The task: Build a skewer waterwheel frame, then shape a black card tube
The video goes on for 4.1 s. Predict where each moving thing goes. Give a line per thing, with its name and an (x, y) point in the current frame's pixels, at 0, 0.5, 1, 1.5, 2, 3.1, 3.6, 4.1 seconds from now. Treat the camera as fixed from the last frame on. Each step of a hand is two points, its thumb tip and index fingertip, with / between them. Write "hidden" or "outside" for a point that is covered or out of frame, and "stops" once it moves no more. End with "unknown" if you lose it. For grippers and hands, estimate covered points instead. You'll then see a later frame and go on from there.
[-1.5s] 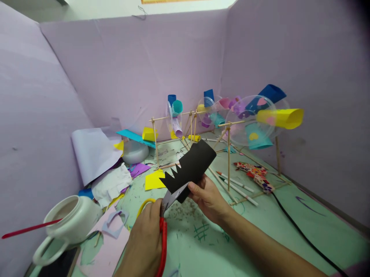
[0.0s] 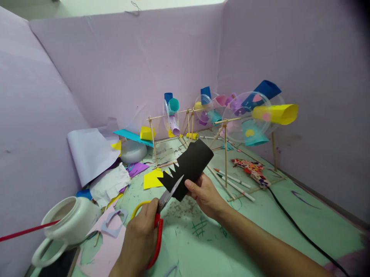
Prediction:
scissors with red and yellow handles: (156, 213) (158, 212) (159, 212) (159, 214) (164, 214) (164, 213) (165, 214) (167, 215)
black card with zigzag edge: (188, 168) (185, 173) (186, 172) (183, 176) (188, 181) (184, 182) stops
left hand: (154, 217)/(162, 205) (157, 213)/(162, 205) (157, 214)/(164, 204) (153, 216)/(160, 195) (159, 217)/(165, 197) (161, 212)/(164, 204) (160, 212)/(164, 206) (164, 213)/(168, 193)
right hand: (186, 181)/(183, 169) (181, 187)/(180, 172) (181, 187)/(180, 172) (179, 191)/(178, 174) (200, 167)/(197, 158) (194, 172)/(196, 162) stops

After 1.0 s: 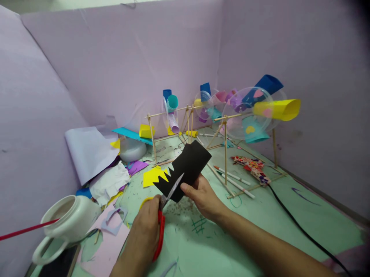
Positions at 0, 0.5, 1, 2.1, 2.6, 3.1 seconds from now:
scissors with red and yellow handles: (159, 209) (159, 211) (163, 212) (164, 211) (164, 211) (167, 213)
black card with zigzag edge: (186, 170) (183, 174) (187, 178) (184, 180) stops
left hand: (157, 212)/(164, 202) (153, 214)/(159, 192) (159, 214)/(164, 195) (161, 210)/(164, 202) (160, 210)/(164, 203) (164, 210)/(167, 190)
right hand: (180, 185)/(179, 169) (178, 188)/(177, 172) (200, 164)/(197, 156) (194, 169)/(195, 160) stops

